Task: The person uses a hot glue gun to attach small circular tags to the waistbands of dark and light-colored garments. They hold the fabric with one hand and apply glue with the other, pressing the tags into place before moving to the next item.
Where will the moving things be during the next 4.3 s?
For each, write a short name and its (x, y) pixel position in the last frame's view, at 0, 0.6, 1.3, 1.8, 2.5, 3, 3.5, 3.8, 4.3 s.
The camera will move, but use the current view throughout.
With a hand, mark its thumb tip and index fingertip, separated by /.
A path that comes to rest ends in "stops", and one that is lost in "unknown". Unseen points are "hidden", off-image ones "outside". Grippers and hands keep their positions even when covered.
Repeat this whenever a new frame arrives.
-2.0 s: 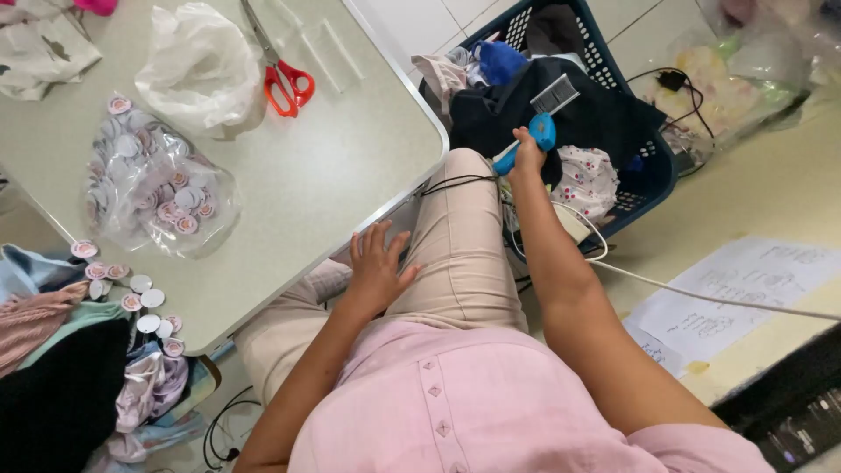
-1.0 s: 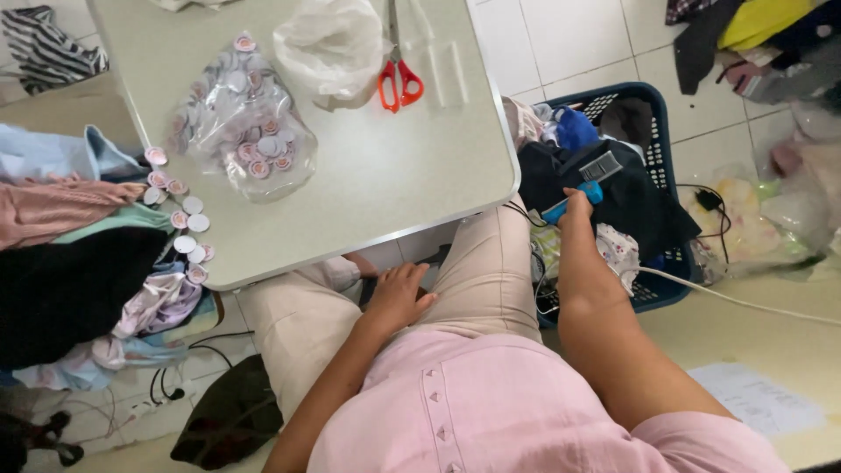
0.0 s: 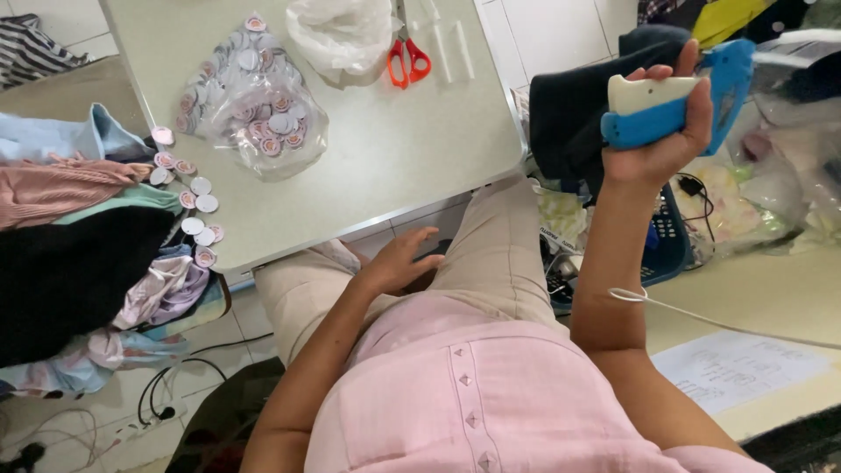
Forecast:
blue tagging gun: (690, 102) (443, 182) (489, 141) (412, 176) (449, 153) (451, 153) (396, 188) (433, 153) (450, 143)
dark navy pants with grey lining: (585, 118) (418, 141) (390, 164) (403, 159) (384, 163) (399, 163) (411, 150) stops
left hand: (441, 259)/(438, 233) (397, 200)/(397, 183) (318, 202)/(302, 174) (318, 208)/(313, 177) (274, 194)/(266, 175) (304, 214)/(294, 202) (301, 219)/(281, 208) (314, 222)/(292, 215) (329, 213)/(331, 213)
right hand: (707, 91)/(690, 50) (439, 206)/(393, 192) (467, 136)/(465, 125) (377, 195)/(383, 177) (418, 162)/(422, 156) (414, 167)/(424, 161) (407, 202)/(409, 185) (415, 173)/(421, 164) (420, 157)/(433, 141)

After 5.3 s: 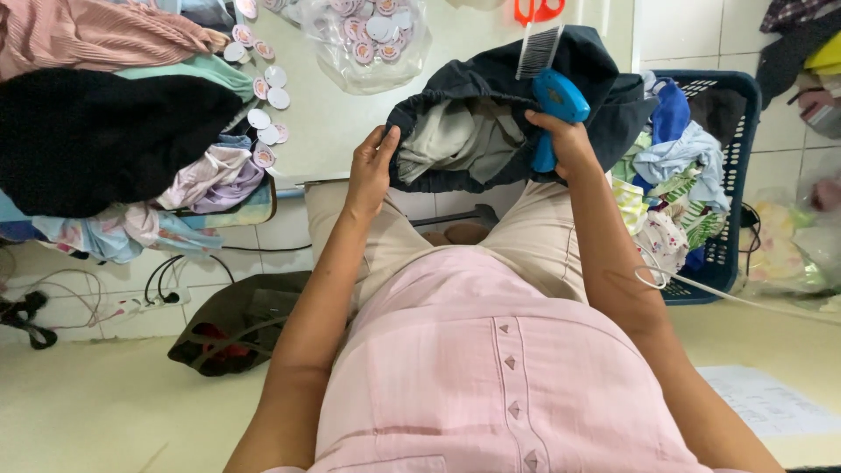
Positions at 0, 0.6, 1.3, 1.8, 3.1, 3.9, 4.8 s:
blue tagging gun: (557, 105) (600, 108) (581, 116) (613, 108) (576, 115) (564, 105) (510, 117)
dark navy pants with grey lining: (510, 105) (501, 111) (500, 115) (502, 114) (500, 141) (499, 132) (508, 129)
left hand: (391, 131)/(401, 131) (397, 130)/(396, 96) (424, 145)/(414, 94) (409, 131)/(402, 94) (421, 145)/(424, 147) (406, 147)/(407, 144) (405, 141)/(397, 139)
right hand: (518, 116)/(532, 98) (562, 113)/(569, 92) (540, 124)/(555, 94) (583, 111)/(579, 86) (531, 141)/(539, 114) (519, 111)/(526, 110) (481, 125)/(482, 127)

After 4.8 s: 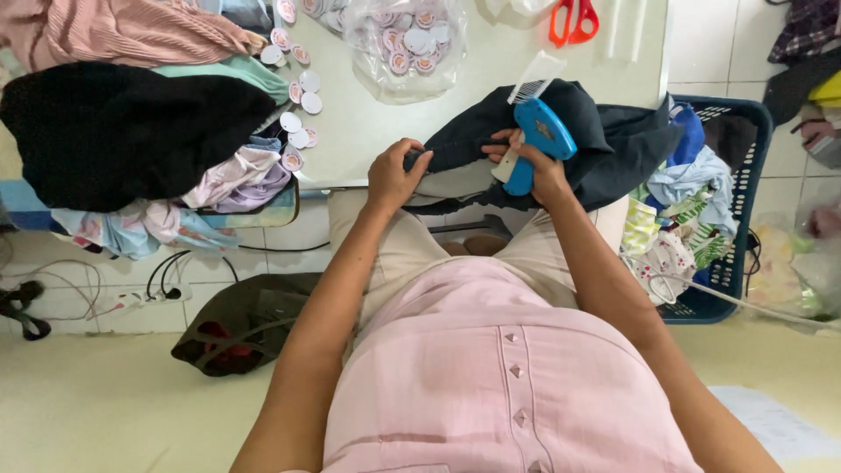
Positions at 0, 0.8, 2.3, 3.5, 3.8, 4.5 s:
blue tagging gun: (539, 135) (540, 139) (541, 135) (520, 165) (499, 193) (503, 194)
dark navy pants with grey lining: (539, 147) (576, 147) (572, 139) stops
small round pink and white tag: hidden hidden (392, 54) (418, 112) (438, 120) (472, 144)
left hand: (432, 152)/(422, 150) (408, 64)/(413, 42) (375, 45)/(388, 53) (406, 96)/(435, 109) (425, 103)/(456, 122) (462, 132)/(483, 144)
right hand: (510, 142)/(510, 143) (515, 145)/(506, 138) (516, 142)/(505, 134) (487, 175)/(487, 158) (467, 204)/(469, 193) (473, 201)/(476, 191)

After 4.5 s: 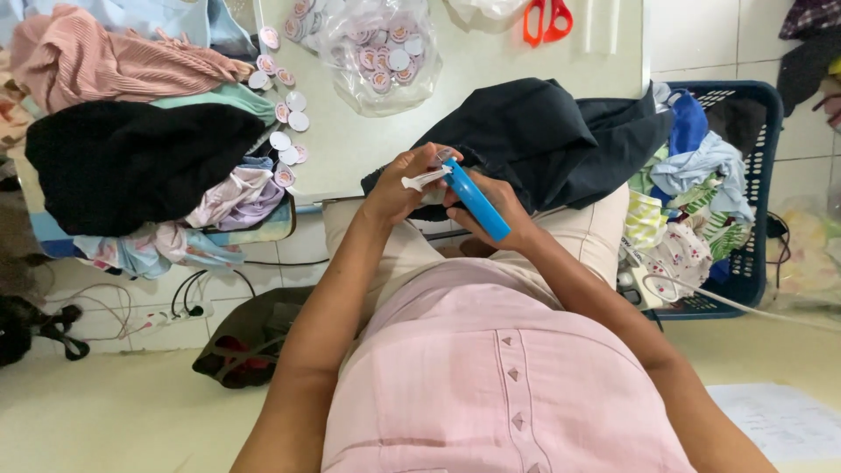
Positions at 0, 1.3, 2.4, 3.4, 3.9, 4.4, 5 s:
blue tagging gun: (476, 201) (468, 232) (475, 228) (504, 207) (501, 210) (503, 211) (513, 201)
small round pink and white tag: (444, 155) hidden hidden hidden hidden hidden (471, 169)
left hand: (432, 144)/(457, 154) (410, 170)/(418, 157) (426, 173)/(433, 158) (456, 182)/(457, 180) (451, 189)/(450, 184) (456, 195)/(458, 183) (474, 199)/(474, 157)
right hand: (447, 209)/(449, 200) (451, 237)/(457, 226) (456, 223)/(461, 209) (496, 209)/(470, 224) (497, 214)/(472, 230) (506, 216)/(483, 232) (524, 203)/(491, 221)

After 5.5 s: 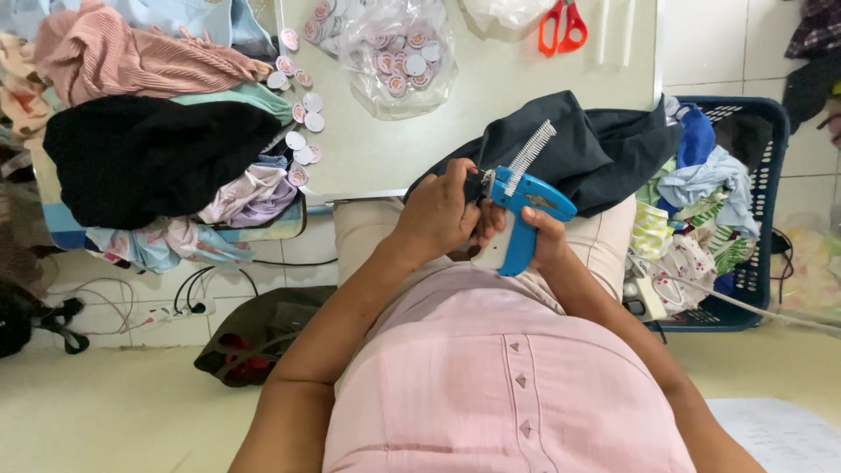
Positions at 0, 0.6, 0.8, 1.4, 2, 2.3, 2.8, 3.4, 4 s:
blue tagging gun: (527, 208) (529, 210) (529, 211) (527, 210) (534, 209) (534, 209) (535, 211) (541, 190) (542, 200)
dark navy pants with grey lining: (562, 154) (562, 154) (563, 155) (561, 156) (556, 154) (557, 154) (541, 152) (557, 154) (530, 152)
small round pink and white tag: (486, 179) (488, 183) (488, 183) (474, 181) (467, 160) (468, 175) (433, 142) hidden hidden
left hand: (471, 207)/(473, 174) (476, 211)/(481, 174) (483, 203)/(489, 172) (461, 170)/(471, 166) (443, 160)/(454, 153) (464, 178)/(460, 165) (408, 142)/(408, 140) (477, 199)/(474, 191) (474, 206)/(469, 176)
right hand: (525, 212)/(499, 226) (521, 214)/(511, 232) (520, 217)/(511, 234) (515, 217)/(499, 230) (521, 212)/(506, 222) (522, 212)/(506, 222) (523, 213)/(505, 222) (521, 198)/(515, 197) (510, 217)/(514, 203)

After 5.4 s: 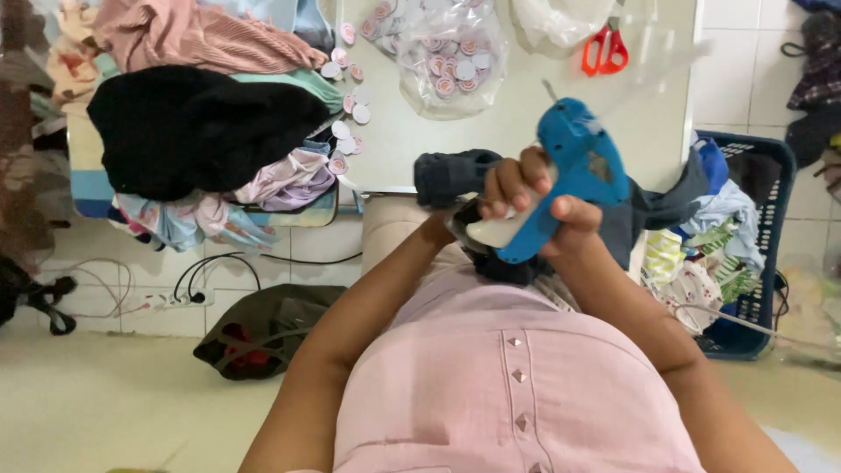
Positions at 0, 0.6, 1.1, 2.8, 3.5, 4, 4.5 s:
blue tagging gun: (572, 171) (593, 156) hidden (361, 42) (412, 96) (516, 181) (566, 187)
dark navy pants with grey lining: (506, 210) (425, 195) (534, 165) (171, 87) (164, 96) (180, 49) (180, 49)
left hand: (497, 209)/(489, 149) (391, 197)/(398, 151) (497, 121)/(510, 83) (55, 70)/(43, 56) (299, 110)/(277, 79) (298, 112)/(280, 79) (360, 124)/(345, 93)
right hand: (559, 213)/(546, 186) (560, 167)/(562, 153) (528, 193)/(529, 154) (331, 60)/(338, 49) (387, 107)/(382, 98) (498, 182)/(487, 181) (550, 179)/(537, 177)

